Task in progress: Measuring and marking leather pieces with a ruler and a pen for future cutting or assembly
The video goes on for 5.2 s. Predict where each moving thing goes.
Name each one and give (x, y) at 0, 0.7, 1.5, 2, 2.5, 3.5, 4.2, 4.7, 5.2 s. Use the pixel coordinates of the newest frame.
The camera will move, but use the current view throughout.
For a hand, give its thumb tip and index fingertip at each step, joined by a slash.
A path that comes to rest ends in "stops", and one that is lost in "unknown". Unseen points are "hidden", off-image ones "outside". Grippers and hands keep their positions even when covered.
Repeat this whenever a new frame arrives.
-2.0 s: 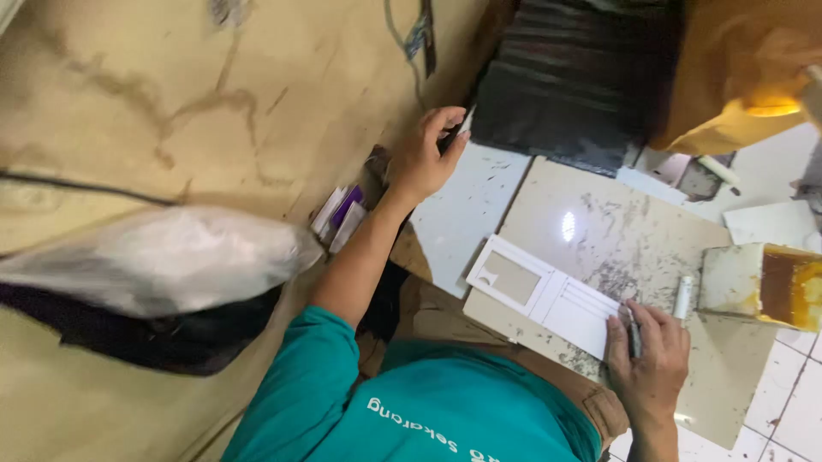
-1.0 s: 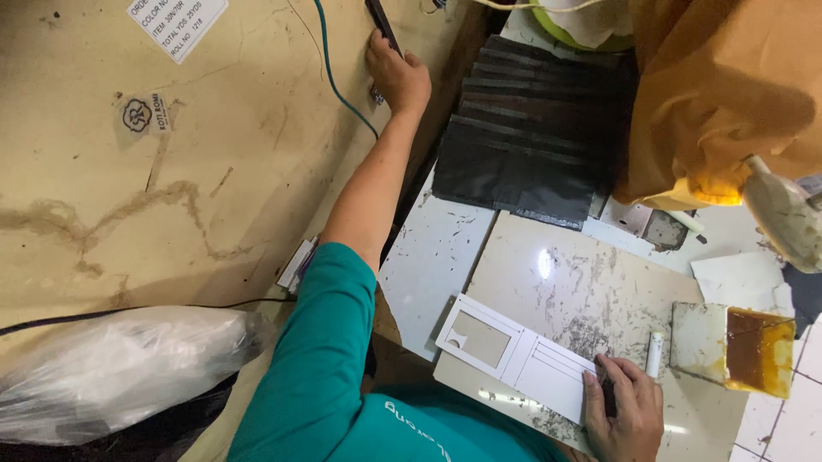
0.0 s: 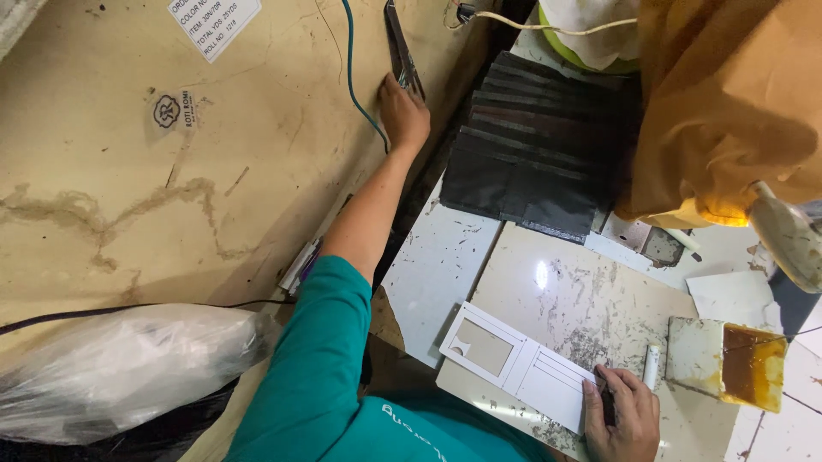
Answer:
bunch of metal rulers: (402, 58) (397, 48) (399, 41) (399, 45) (395, 71) (405, 49) (404, 45) (403, 35) (422, 100)
left hand: (411, 90)/(388, 72) (412, 69)/(396, 57) (406, 45)/(410, 50) (405, 58)/(408, 75) (440, 142)/(441, 136) (416, 89)/(395, 66) (417, 64)/(403, 48) (406, 34)/(408, 42) (417, 93)/(418, 94)
right hand: (588, 382)/(601, 367) (587, 384)/(602, 367) (589, 383)/(603, 368) (590, 383)/(603, 368) (485, 207)/(499, 175) (423, 182)/(419, 180) (419, 184)/(415, 184) (418, 184)/(414, 181) (424, 167)/(425, 170)

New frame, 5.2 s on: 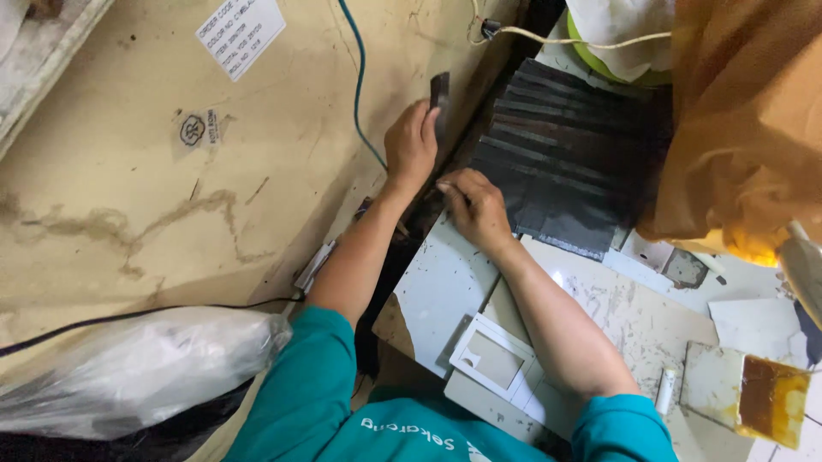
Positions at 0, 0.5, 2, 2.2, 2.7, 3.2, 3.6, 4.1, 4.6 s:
long steel ruler: hidden (433, 165) (431, 180) (432, 178) (434, 176) (430, 176) (427, 179) (428, 176) (467, 177)
bunch of metal rulers: (438, 115) (427, 174) (420, 196) (421, 194) (424, 192) (419, 193) (420, 191) (422, 190) (415, 128)
left hand: (434, 107)/(435, 107) (428, 170)/(427, 165) (433, 180)/(426, 175) (433, 179)/(426, 175) (433, 180)/(424, 177) (430, 181)/(422, 180) (428, 182)/(420, 180) (431, 182)/(425, 172) (421, 112)/(415, 109)
right hand: (438, 184)/(438, 186) (452, 178)/(452, 173) (427, 160)/(425, 152) (432, 159)/(429, 151) (436, 156)/(434, 145) (432, 159)/(431, 145) (433, 157)/(439, 138) (430, 157)/(434, 145) (518, 153)/(516, 137)

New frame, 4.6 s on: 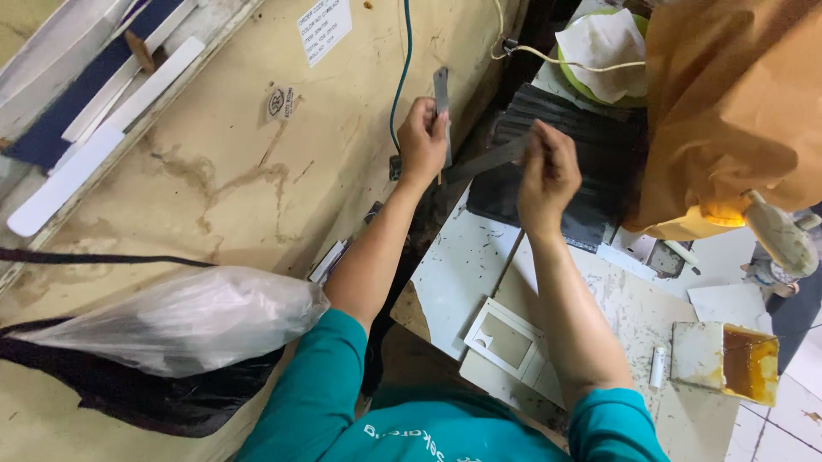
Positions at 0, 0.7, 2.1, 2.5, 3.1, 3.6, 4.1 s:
long steel ruler: (491, 159) (566, 161) (566, 165) (561, 166) (558, 167) stops
bunch of metal rulers: (442, 122) (438, 79) (438, 75) (435, 74) (434, 71) (439, 80) (442, 80)
left hand: (444, 111)/(440, 109) (440, 77)/(437, 80) (441, 73)/(437, 71) (435, 72)/(433, 56) (435, 65)/(436, 67) (441, 65)/(438, 67) (443, 63)/(439, 62)
right hand: (535, 139)/(535, 124) (648, 153)/(651, 140) (644, 152)/(646, 140) (638, 150)/(635, 143) (631, 149)/(627, 146) (621, 151)/(617, 145) (615, 148)/(611, 143)

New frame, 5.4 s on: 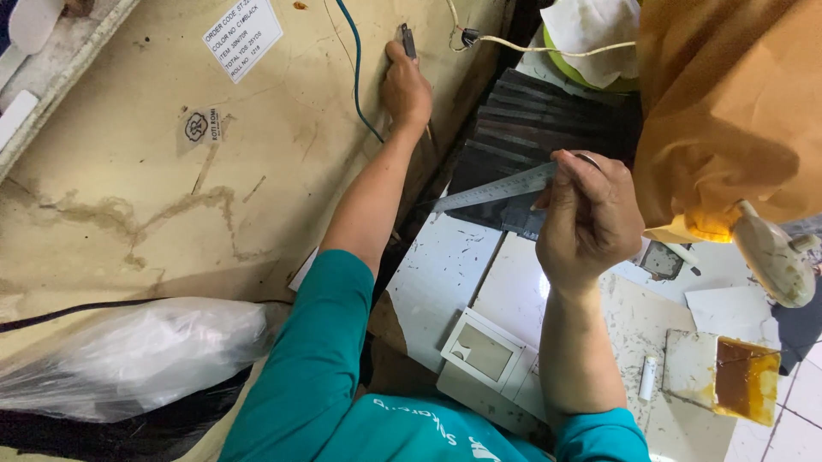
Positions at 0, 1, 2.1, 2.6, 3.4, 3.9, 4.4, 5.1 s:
long steel ruler: (501, 189) (499, 190) (501, 189) (500, 187) (502, 187) (551, 218) (571, 391) (548, 388)
bunch of metal rulers: (414, 67) (411, 68) (414, 69) (412, 68) (405, 59) (418, 128) hidden hidden
left hand: (415, 60)/(407, 58) (409, 53)/(403, 58) (409, 51)/(413, 49) (407, 46)/(401, 32) (406, 57)/(407, 69) (465, 164)/(474, 144) (486, 366)/(495, 351) (463, 361)/(452, 333)
right hand: (568, 166)/(562, 161) (563, 168)/(555, 162) (563, 166)/(556, 161) (561, 164)/(556, 157) (565, 164)/(559, 159) (646, 210)/(665, 208) (659, 410)/(682, 392) (595, 436)/(613, 421)

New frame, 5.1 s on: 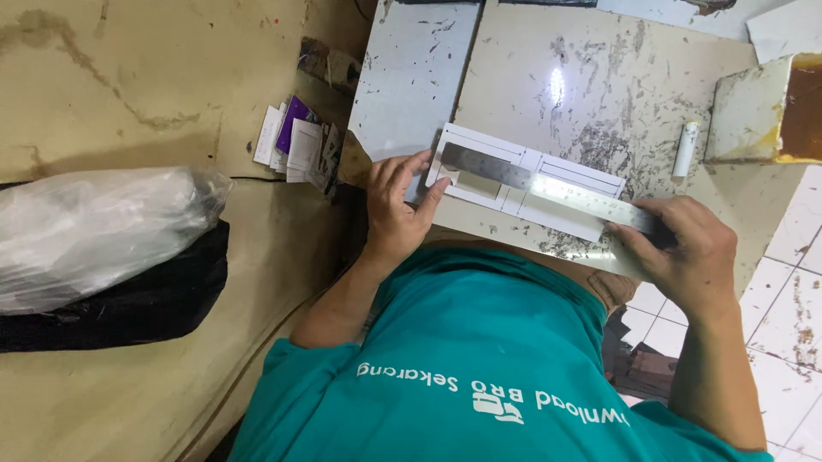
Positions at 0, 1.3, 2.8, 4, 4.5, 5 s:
long steel ruler: (555, 193) (550, 190) (538, 193) (545, 188) (538, 191) (556, 188)
left hand: (446, 184)/(428, 155) (444, 162)/(437, 154) (439, 166)/(432, 155) (443, 163)/(438, 155) (454, 162)/(441, 137) (486, 198)/(502, 140)
right hand: (612, 229)/(635, 209) (636, 220)/(644, 209) (627, 226)/(638, 214) (631, 215)/(637, 208) (627, 218)/(636, 207) (623, 230)/(642, 212)

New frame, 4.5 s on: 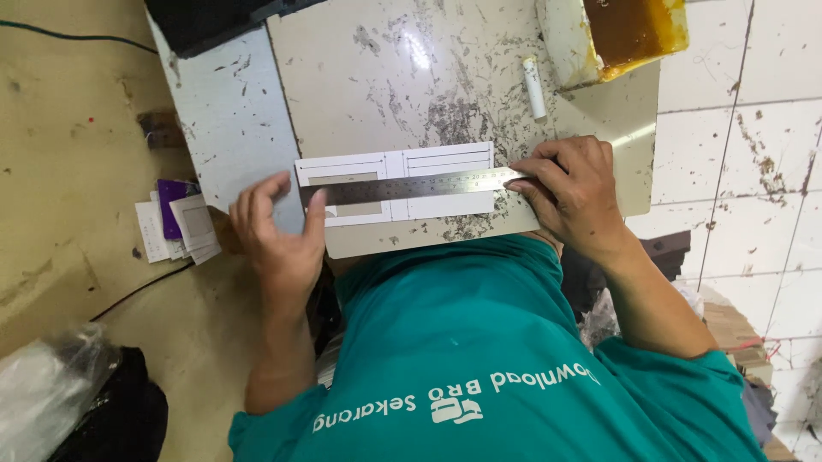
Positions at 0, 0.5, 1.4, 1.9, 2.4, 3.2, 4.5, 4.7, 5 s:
white card wallet template: (396, 184) (408, 186) (358, 141) (355, 198) (354, 185) (354, 181) (359, 188) (359, 190) (347, 198)
long steel ruler: (419, 186) (440, 170) (541, 168) (470, 192) (475, 193) (453, 198) (461, 99) stops
left hand: (321, 196)/(294, 180) (379, 208)/(363, 150) (319, 210)/(307, 174) (339, 240)/(320, 207) (339, 232)/(319, 210) (334, 224)/(323, 208) (343, 223)/(314, 208) (341, 222)/(315, 209) (327, 224)/(312, 209)
right hand: (511, 178)/(514, 163) (516, 186)/(526, 162) (605, 216)/(628, 181) (538, 209)/(545, 183) (541, 212)/(548, 185) (520, 215)/(526, 193) (523, 171)/(540, 148) stops

